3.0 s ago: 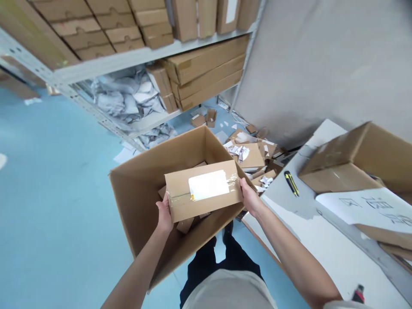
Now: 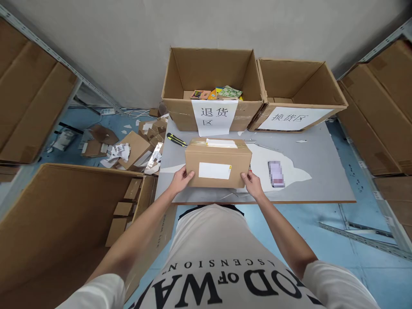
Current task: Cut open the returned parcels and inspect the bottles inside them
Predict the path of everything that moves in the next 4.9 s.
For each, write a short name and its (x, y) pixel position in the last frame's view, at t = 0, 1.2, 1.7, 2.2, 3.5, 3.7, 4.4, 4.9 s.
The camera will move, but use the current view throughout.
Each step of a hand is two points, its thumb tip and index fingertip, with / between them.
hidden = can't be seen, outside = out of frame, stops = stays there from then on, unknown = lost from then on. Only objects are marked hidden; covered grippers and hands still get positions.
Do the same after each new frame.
taped cardboard parcel with white labels: (218, 163) (217, 167) (218, 167) (218, 171) (218, 169) (219, 167) (218, 172) (217, 171)
left hand: (193, 172)/(193, 167) (189, 173)/(189, 168) (198, 184)/(197, 179) (193, 171)/(192, 172) (191, 181)/(190, 172) (196, 184)/(197, 178) (195, 168)/(195, 171) (194, 171)/(195, 167)
right hand: (242, 173)/(240, 173) (246, 179)/(247, 173) (237, 189)/(237, 178) (243, 172)/(242, 174) (242, 184)/(244, 172) (238, 186)/(238, 176) (240, 168)/(243, 178) (242, 169)/(241, 171)

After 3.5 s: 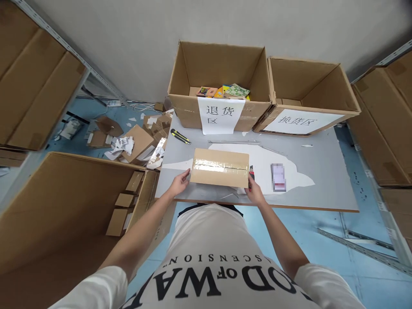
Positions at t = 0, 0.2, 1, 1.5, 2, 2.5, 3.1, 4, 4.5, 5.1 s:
left hand: (193, 179)/(192, 169) (197, 183)/(198, 176) (197, 167)/(197, 169) (196, 169)/(197, 165) (199, 188)/(198, 180) (196, 175)/(197, 169) (199, 164)/(196, 158) (205, 173)/(205, 164) (207, 178)/(208, 168) (208, 179)/(208, 170)
right hand: (243, 186)/(245, 173) (238, 187)/(240, 177) (242, 169)/(245, 179) (245, 170)/(243, 172) (237, 192)/(239, 180) (245, 179)/(243, 174) (245, 163)/(244, 168) (247, 162)/(245, 167) (266, 181)/(271, 181) (246, 186)/(254, 179)

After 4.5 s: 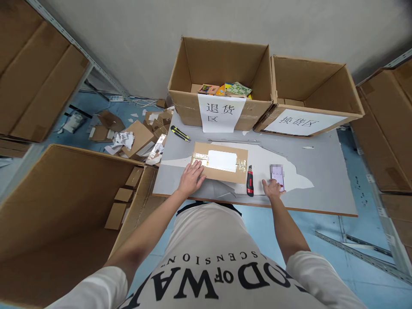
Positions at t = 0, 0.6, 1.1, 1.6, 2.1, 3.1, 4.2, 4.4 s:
red and black utility knife: (250, 181) (249, 179) (256, 167) (192, 165) (185, 161) (202, 159) (260, 174) (271, 176)
right hand: (265, 182)/(270, 182) (244, 186)/(252, 180) (258, 170)/(261, 163) (222, 167)/(210, 156) (218, 162)/(204, 156) (225, 160)/(210, 156) (276, 175)/(258, 167) (283, 178)/(269, 167)

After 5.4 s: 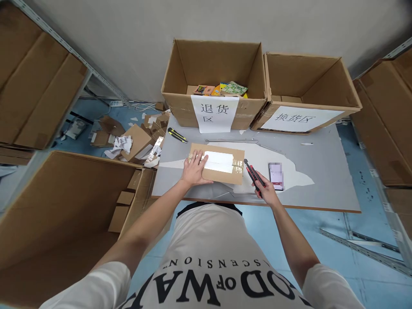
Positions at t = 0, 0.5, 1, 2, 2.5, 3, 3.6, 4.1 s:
red and black utility knife: (254, 177) (254, 188) (254, 203) (247, 188) (252, 162) (237, 139) (244, 149) (236, 196)
left hand: (211, 179)/(208, 157) (211, 180)/(207, 157) (212, 181)/(207, 155) (195, 147)/(197, 144) (188, 160)/(187, 158) (198, 186)/(196, 186) (195, 180)/(193, 177) (206, 137)/(206, 135)
right hand: (256, 181)/(255, 171) (255, 192)/(255, 180) (255, 205)/(252, 193) (250, 190)/(248, 187) (253, 162)/(251, 162) (235, 137)/(236, 138) (244, 151)/(244, 150) (240, 198)/(238, 194)

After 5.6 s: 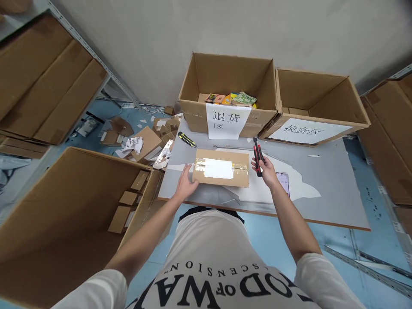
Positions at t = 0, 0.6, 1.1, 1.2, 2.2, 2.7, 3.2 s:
red and black utility knife: (258, 158) (258, 180) (262, 185) (261, 186) (262, 202) (263, 178) (252, 181)
left hand: (196, 180)/(192, 164) (219, 185)/(214, 159) (218, 185)/(213, 161) (218, 186)/(214, 161) (218, 188)/(214, 162) (218, 189)/(214, 162) (217, 188)/(215, 167)
right hand: (259, 161)/(258, 159) (260, 181)/(257, 177) (262, 188)/(259, 182) (262, 190)/(259, 184) (266, 204)/(262, 197) (259, 189)/(265, 180) (248, 189)/(253, 183)

